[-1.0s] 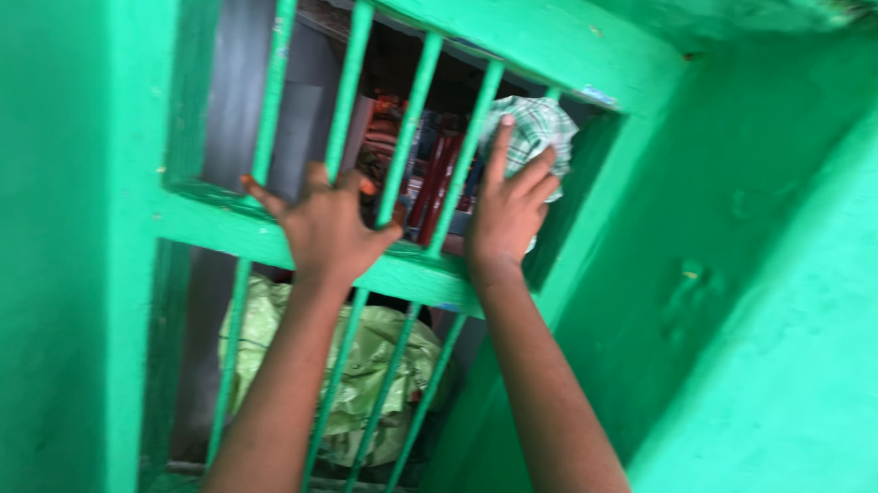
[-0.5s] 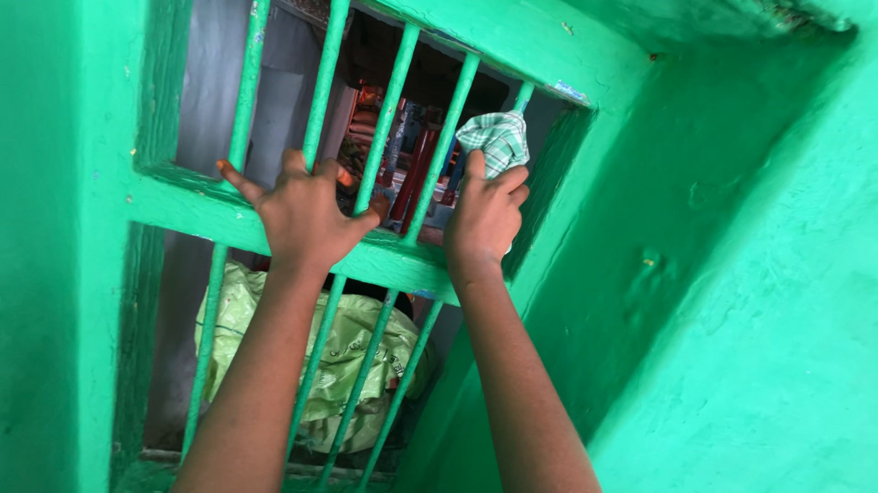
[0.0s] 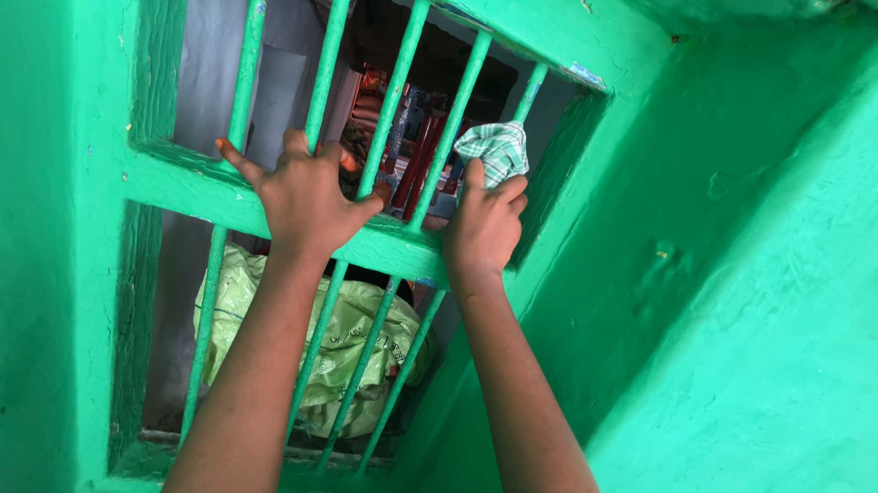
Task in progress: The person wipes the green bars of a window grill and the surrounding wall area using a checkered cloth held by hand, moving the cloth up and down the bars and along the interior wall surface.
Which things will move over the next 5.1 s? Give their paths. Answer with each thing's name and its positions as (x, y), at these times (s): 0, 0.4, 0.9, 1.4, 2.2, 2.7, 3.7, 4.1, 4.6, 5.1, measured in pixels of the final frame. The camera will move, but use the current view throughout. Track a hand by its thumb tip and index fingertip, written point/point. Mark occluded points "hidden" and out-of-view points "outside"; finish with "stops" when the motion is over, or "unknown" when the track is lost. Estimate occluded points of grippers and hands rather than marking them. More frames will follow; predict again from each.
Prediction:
green and white checkered cloth: (492, 153) (492, 160) (417, 49) (392, 89) (398, 119) (409, 124) (399, 133) (400, 140) (397, 131) (385, 126)
left hand: (375, 200)/(340, 165) (374, 202)/(336, 169) (377, 208)/(321, 140) (372, 209)/(311, 128) (374, 220)/(316, 134) (388, 218)/(323, 137) (380, 218)/(321, 138) (383, 224)/(324, 144) (382, 217)/(326, 143) (360, 198)/(312, 124)
right hand: (472, 223)/(478, 175) (449, 214)/(472, 181) (347, 107)/(371, 8) (343, 163)/(367, 74) (350, 178)/(376, 119) (365, 178)/(388, 127) (360, 183)/(380, 132) (362, 191)/(383, 138) (364, 181)/(384, 132) (328, 168)/(372, 120)

